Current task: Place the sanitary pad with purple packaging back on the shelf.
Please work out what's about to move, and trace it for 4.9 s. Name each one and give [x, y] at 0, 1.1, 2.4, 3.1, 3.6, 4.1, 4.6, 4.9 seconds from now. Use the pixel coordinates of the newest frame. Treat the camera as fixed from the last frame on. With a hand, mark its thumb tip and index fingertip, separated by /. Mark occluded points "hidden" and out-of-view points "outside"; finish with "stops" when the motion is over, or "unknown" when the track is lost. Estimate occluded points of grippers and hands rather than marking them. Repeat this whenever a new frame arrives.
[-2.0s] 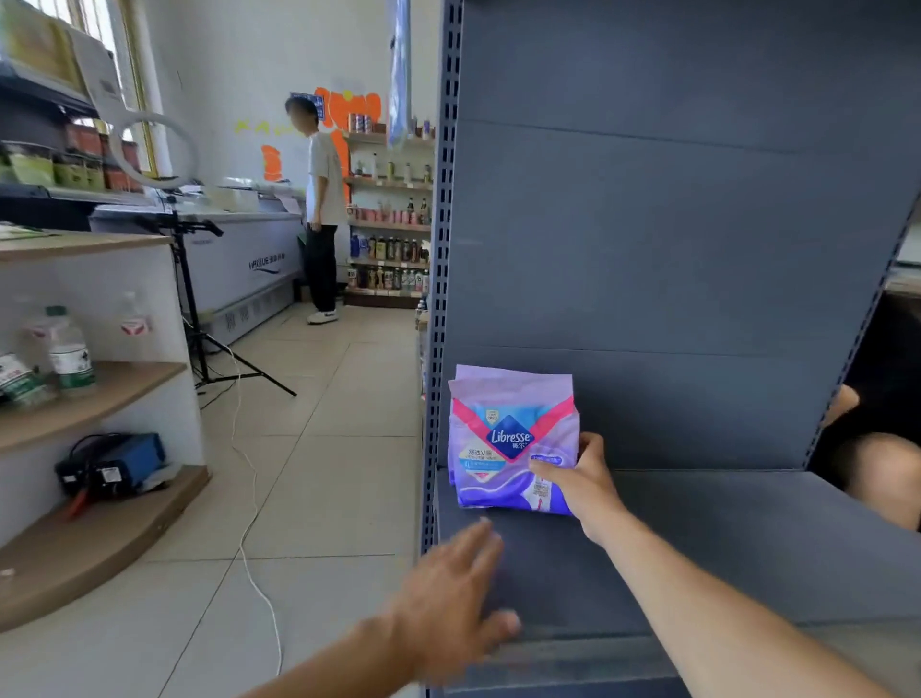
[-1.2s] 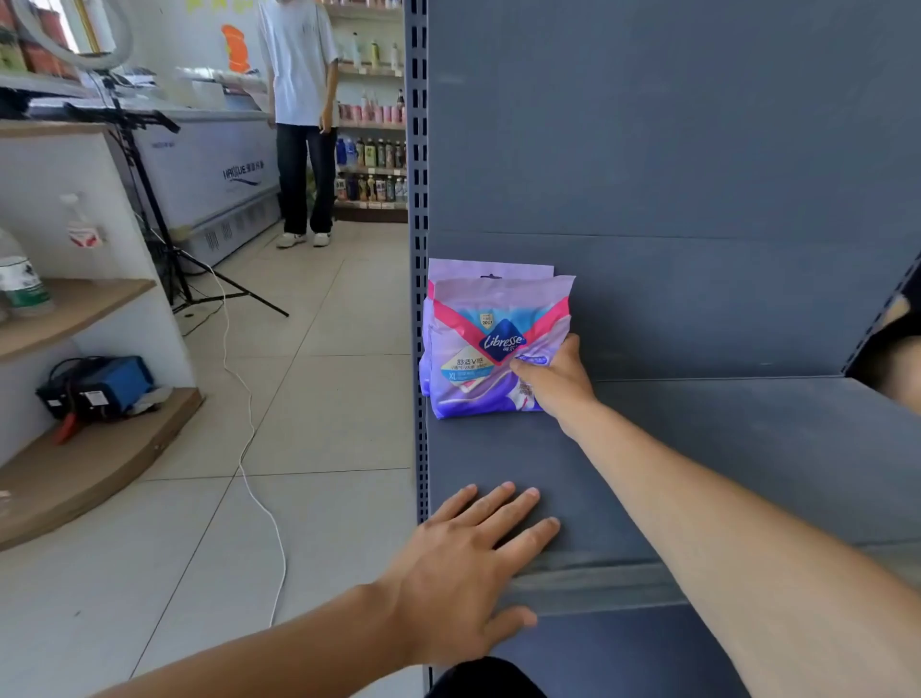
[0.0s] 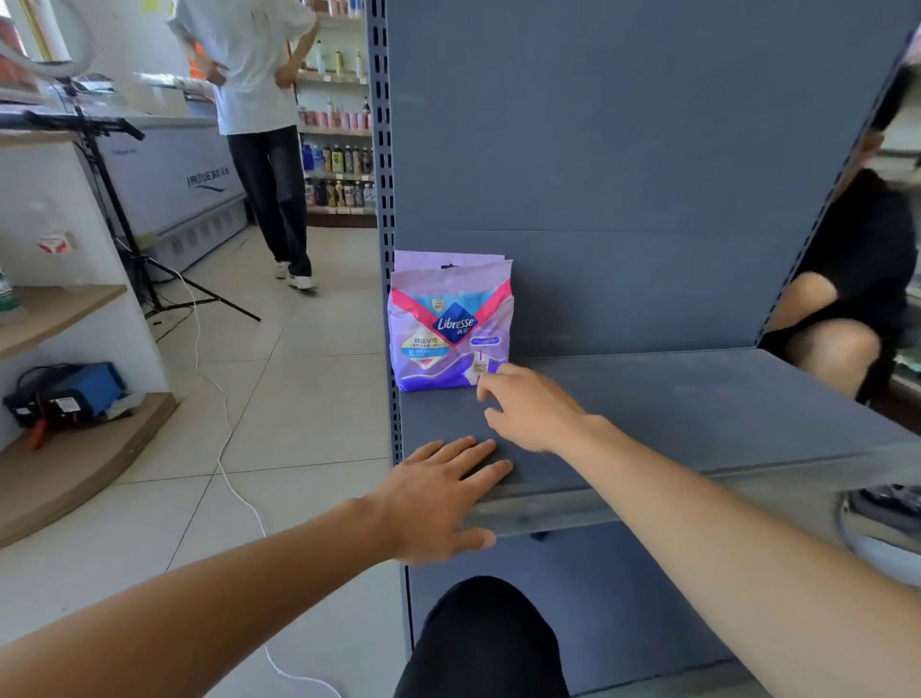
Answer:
purple Libresse pad pack: hidden outside outside outside outside outside [606, 327] [519, 330]
left hand: [496, 528]/[511, 453] outside outside outside outside [778, 454]/[812, 428] [506, 486]/[512, 426] [507, 532]/[518, 459]
right hand: [489, 407]/[483, 396] outside outside outside outside outside [638, 366]/[645, 337] [546, 356]/[559, 337]

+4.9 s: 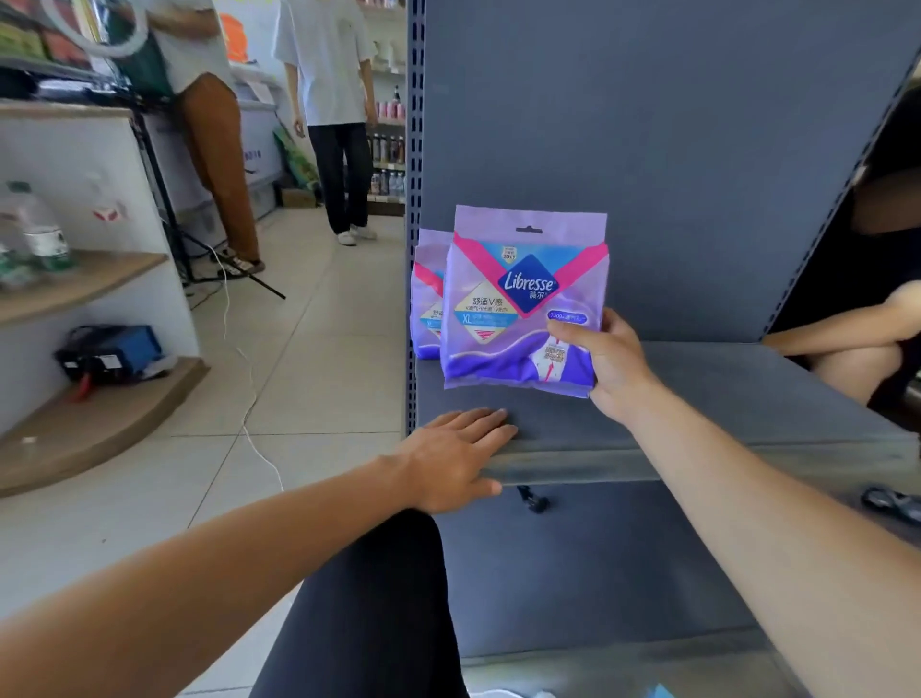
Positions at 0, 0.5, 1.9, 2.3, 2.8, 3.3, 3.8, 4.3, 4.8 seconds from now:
purple Libresse pad pack: [524, 299] [469, 322] [476, 323] [475, 326] [462, 269] stops
left hand: [502, 476]/[516, 416] [497, 473]/[516, 414] [498, 476]/[517, 412] [498, 476]/[517, 415] [663, 496]/[662, 452] outside outside outside outside
right hand: [546, 323]/[560, 310] [489, 340]/[506, 329] [487, 381]/[477, 349] [491, 387]/[472, 355] [752, 516]/[751, 506] outside outside outside outside

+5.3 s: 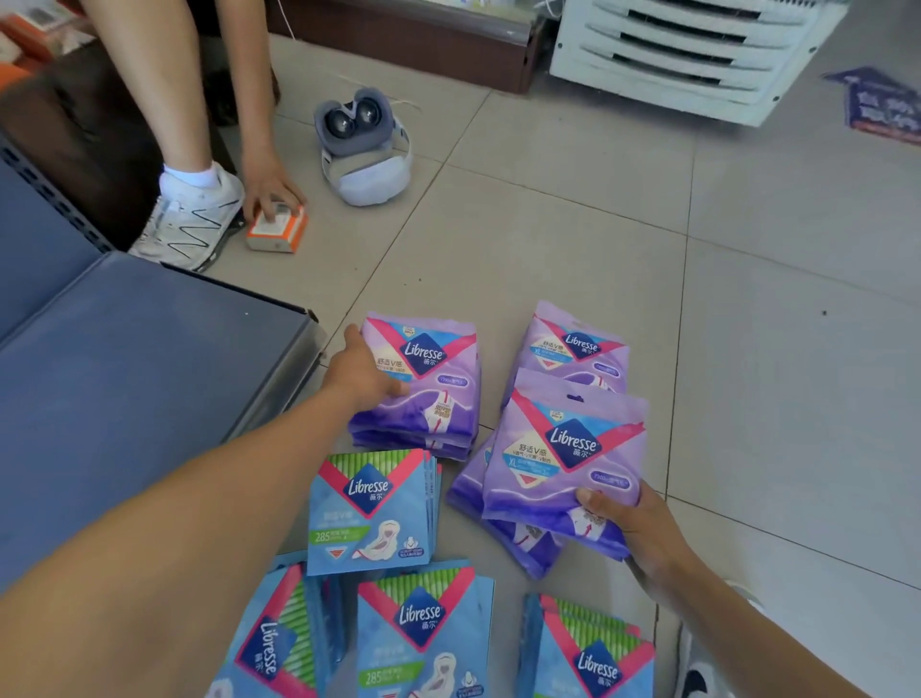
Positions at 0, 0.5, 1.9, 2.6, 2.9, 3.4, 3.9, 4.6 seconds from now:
purple Libresse pad pack: [419, 376] [318, 275] hidden hidden hidden hidden hidden hidden
purple Libresse pad pack: [566, 459] [582, 317] hidden hidden hidden hidden hidden hidden
left hand: [408, 388]/[362, 335] [288, 309]/[227, 225] unknown
right hand: [578, 494]/[580, 470] [596, 406]/[596, 356] unknown

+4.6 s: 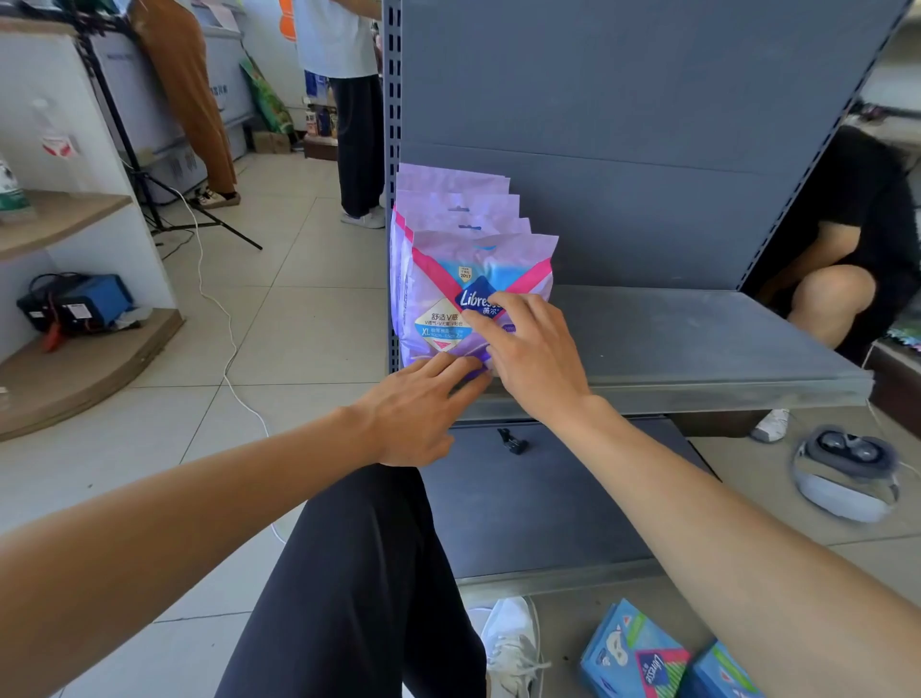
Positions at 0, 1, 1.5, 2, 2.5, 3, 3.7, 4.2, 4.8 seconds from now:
purple Libresse pad pack: [475, 299] [500, 289] stops
purple Libresse pad pack: hidden [807, 664] [807, 664] [807, 664] [821, 667] [827, 667] outside [897, 303] [680, 174]
purple Libresse pad pack: hidden outside outside outside outside outside outside outside [774, 254]
left hand: [447, 438]/[478, 372] [634, 464]/[645, 398] [848, 612]/[864, 553] [892, 686]/outside [797, 655]/[796, 610] [786, 650]/[783, 612] outside/[917, 464] [793, 306]/[780, 268] [610, 210]/[595, 179]
right hand: [492, 354]/[479, 314] [691, 481]/[702, 438] outside outside outside outside outside outside [807, 255]/[795, 253]

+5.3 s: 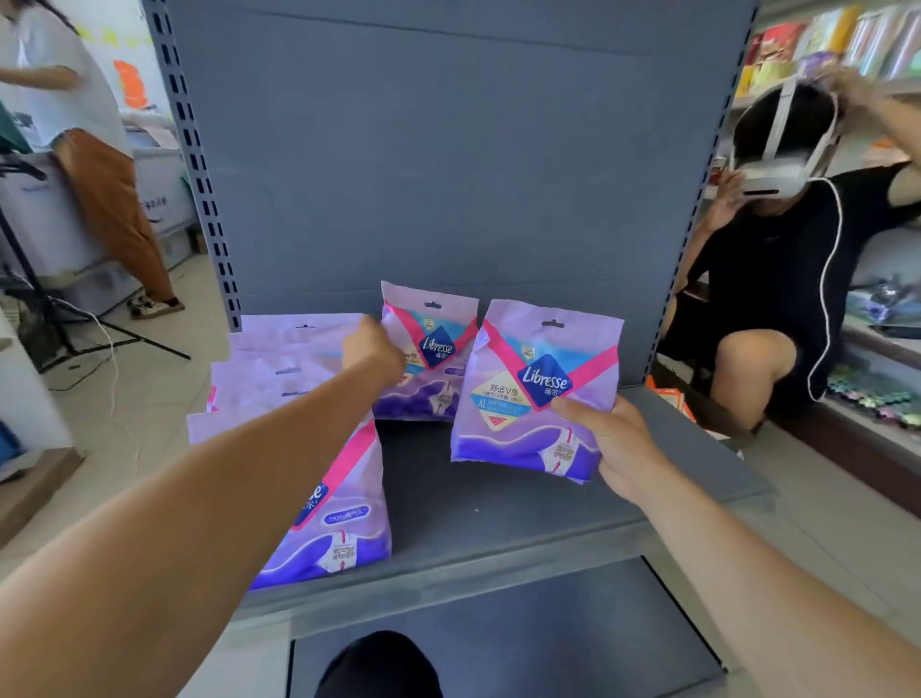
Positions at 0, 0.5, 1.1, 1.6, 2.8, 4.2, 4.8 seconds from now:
purple Libresse pad pack: [427, 353] [428, 367] [418, 359] [389, 374] [389, 374] [389, 374] hidden
purple Libresse pad pack: [537, 389] [538, 399] [532, 413] [552, 407] [469, 378] [435, 384] [435, 384]
left hand: [394, 360]/[379, 339] [412, 364]/[427, 307] [438, 439]/[451, 420] [488, 501]/[459, 483] [506, 524]/[464, 477] [497, 532]/[473, 504] outside/[775, 688]
right hand: [551, 403]/[555, 388] [551, 410]/[557, 397] [546, 423]/[552, 410] [564, 416]/[568, 401] [476, 385]/[484, 373] [531, 485]/[517, 467] outside

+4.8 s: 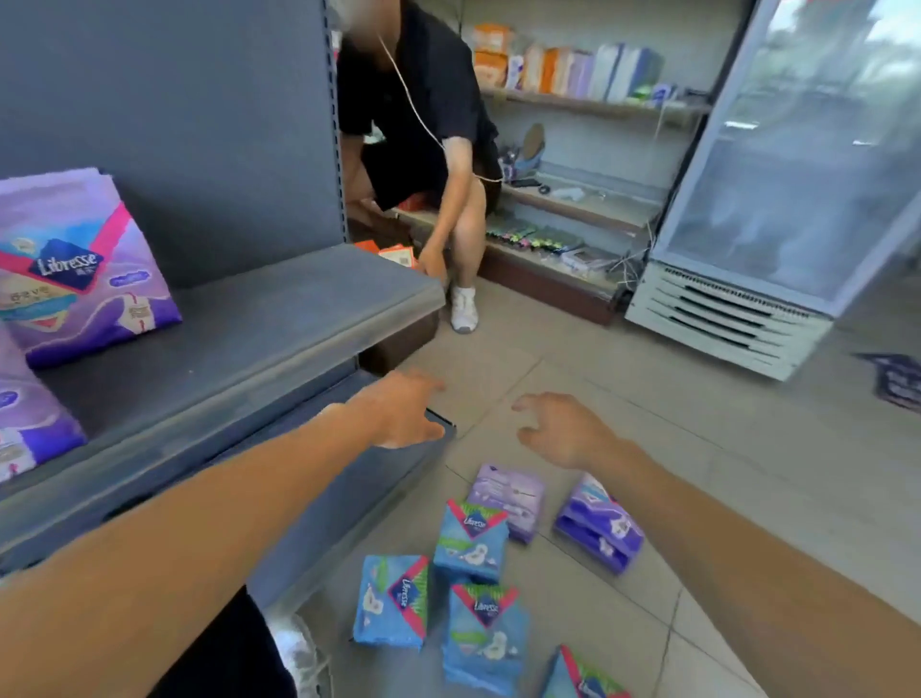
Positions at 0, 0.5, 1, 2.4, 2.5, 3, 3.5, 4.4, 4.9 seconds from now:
purple Libresse pad pack: [602, 518] [602, 518] [610, 498] [677, 454] [673, 422] [585, 266] [300, 196] [238, 232] [193, 227]
purple Libresse pad pack: hidden [594, 543] [594, 543] [599, 438] [591, 404] [467, 254] [135, 217] [74, 281] [54, 285]
left hand: [442, 424]/[441, 379] [500, 459]/[503, 428] [539, 491]/[542, 465] [588, 447]/[585, 427] [578, 416]/[578, 396] [460, 275]/[442, 244] [139, 252]/[85, 206] [129, 317]/[120, 240] [161, 355]/[138, 295]
right hand: [519, 426]/[515, 399] [630, 507]/[630, 498] [615, 506]/[639, 512] [682, 463]/[690, 459] [679, 433]/[688, 428] [595, 295]/[605, 275] [318, 220]/[333, 198] [257, 240]/[271, 228] [216, 238]/[231, 225]

